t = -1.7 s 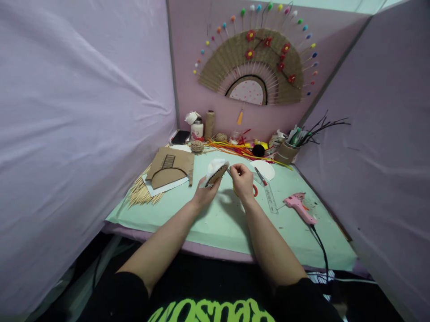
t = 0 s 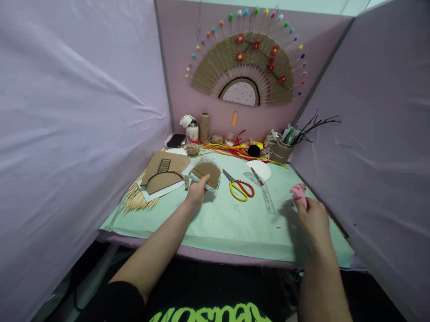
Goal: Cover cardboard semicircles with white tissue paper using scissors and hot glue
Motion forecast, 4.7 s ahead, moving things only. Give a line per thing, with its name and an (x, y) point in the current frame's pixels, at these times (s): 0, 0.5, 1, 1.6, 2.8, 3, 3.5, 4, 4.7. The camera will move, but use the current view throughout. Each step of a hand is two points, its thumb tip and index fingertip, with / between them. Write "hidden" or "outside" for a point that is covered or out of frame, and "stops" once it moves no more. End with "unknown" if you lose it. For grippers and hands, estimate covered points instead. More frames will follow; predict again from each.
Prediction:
cardboard semicircle with white tissue paper: (206, 174) (209, 174) (212, 177) stops
pink hot glue gun: (300, 196) (247, 191) (239, 190) (239, 190) (240, 191) (241, 190) (240, 191) (240, 191) (238, 194)
left hand: (209, 173)/(207, 170) (214, 178)/(211, 168) (215, 181)/(213, 168) (216, 181)/(214, 167) (217, 181)/(214, 167) stops
right hand: (295, 197)/(295, 200) (248, 199)/(238, 198) (238, 197)/(230, 195) (239, 197)/(231, 197) (241, 198)/(232, 199) (241, 198)/(232, 197) (241, 199)/(232, 199) (240, 201)/(232, 200) (238, 203)/(230, 202)

